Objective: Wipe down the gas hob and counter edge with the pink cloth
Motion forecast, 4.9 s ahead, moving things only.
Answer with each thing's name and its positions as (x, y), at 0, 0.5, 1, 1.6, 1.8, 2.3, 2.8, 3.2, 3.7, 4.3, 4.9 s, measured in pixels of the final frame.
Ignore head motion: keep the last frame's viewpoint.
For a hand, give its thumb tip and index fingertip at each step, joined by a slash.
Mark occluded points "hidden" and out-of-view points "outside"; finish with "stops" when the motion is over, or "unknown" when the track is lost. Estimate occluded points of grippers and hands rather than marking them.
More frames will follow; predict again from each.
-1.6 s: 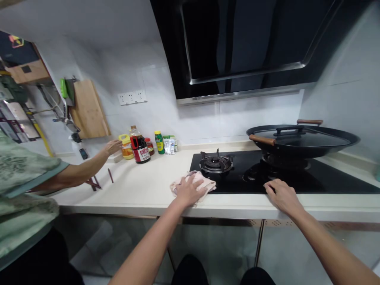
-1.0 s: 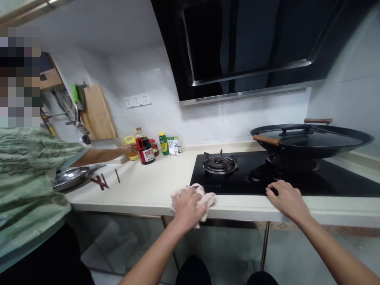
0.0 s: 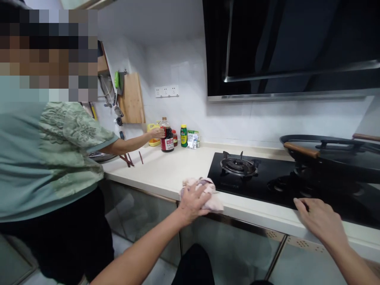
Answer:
pink cloth: (202, 195) (176, 191) (176, 190) (273, 218) (276, 222) (195, 199) (183, 185) (226, 183) (243, 203) (186, 189) (258, 206)
left hand: (209, 211)/(210, 195) (172, 206)/(183, 188) (176, 205)/(185, 189) (283, 225)/(285, 217) (284, 229)/(292, 222) (195, 202)/(203, 198) (176, 184)/(184, 174) (242, 194)/(237, 181) (254, 217)/(255, 211) (198, 192)/(199, 189) (287, 234)/(283, 208)
right hand: (296, 201)/(298, 203) (292, 202)/(296, 202) (292, 202)/(297, 202) (294, 201)/(298, 203) (297, 203)/(299, 203) (298, 203)/(297, 202) (295, 202)/(296, 200) (296, 202)/(296, 201) (297, 203)/(297, 201) (295, 202)/(295, 201) (284, 206)/(276, 200)

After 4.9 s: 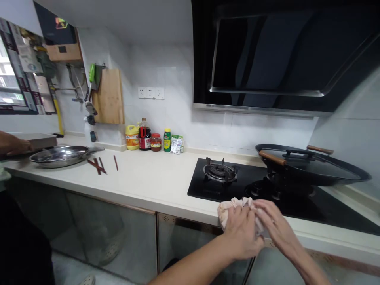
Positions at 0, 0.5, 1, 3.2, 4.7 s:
pink cloth: (239, 214) (201, 210) (207, 211) (274, 224) (367, 237)
left hand: (265, 240)/(261, 214) (192, 186)/(192, 186) (192, 185)/(190, 187) unknown
right hand: (261, 212)/(254, 207) (195, 232)/(202, 205) (202, 229)/(204, 201) (264, 234)/(262, 213) (343, 215)/(352, 211)

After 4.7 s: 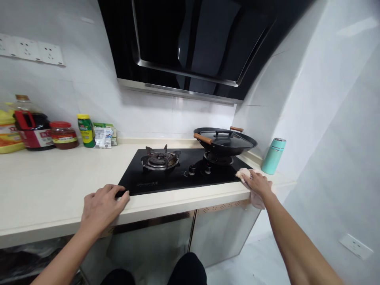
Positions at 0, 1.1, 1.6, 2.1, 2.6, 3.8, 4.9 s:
pink cloth: (254, 184) (186, 182) (147, 193) (143, 204) (142, 209) (136, 211) (77, 221)
left hand: (125, 192)/(125, 191) (125, 195)/(125, 194) (125, 194)/(123, 192) (159, 204)/(153, 190) (157, 221)/(153, 200) (150, 227)/(147, 202) (81, 232)/(83, 207)
right hand: (244, 175)/(248, 171) (176, 181)/(176, 173) (130, 197)/(132, 193) (177, 184)/(176, 180) (185, 195)/(185, 191) stops

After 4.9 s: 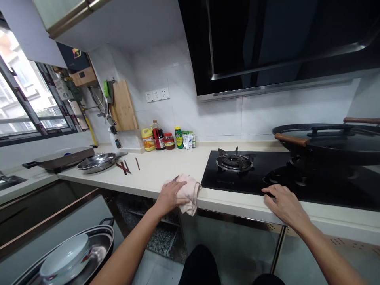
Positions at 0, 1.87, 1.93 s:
pink cloth: (184, 192) (207, 159) (208, 161)
left hand: (187, 200)/(186, 184) (215, 159)/(215, 157) (214, 162)/(215, 159)
right hand: (267, 196)/(262, 192) (301, 203)/(303, 199) (300, 202)/(302, 198)

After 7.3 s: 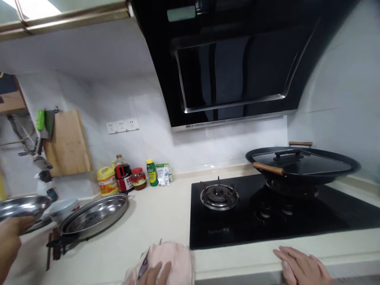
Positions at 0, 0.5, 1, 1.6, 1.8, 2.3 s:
pink cloth: hidden hidden (226, 267) (243, 273) (228, 270) (196, 269)

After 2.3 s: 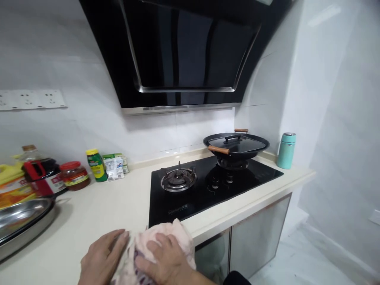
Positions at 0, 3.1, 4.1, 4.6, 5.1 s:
pink cloth: (156, 253) (237, 172) (201, 193) (205, 180) (214, 172)
left hand: (125, 235)/(124, 235) (129, 238)/(126, 238) stops
right hand: outside/(135, 260) (231, 173)/(225, 168) (197, 193)/(193, 191) (199, 176)/(199, 173) (211, 169)/(209, 164)

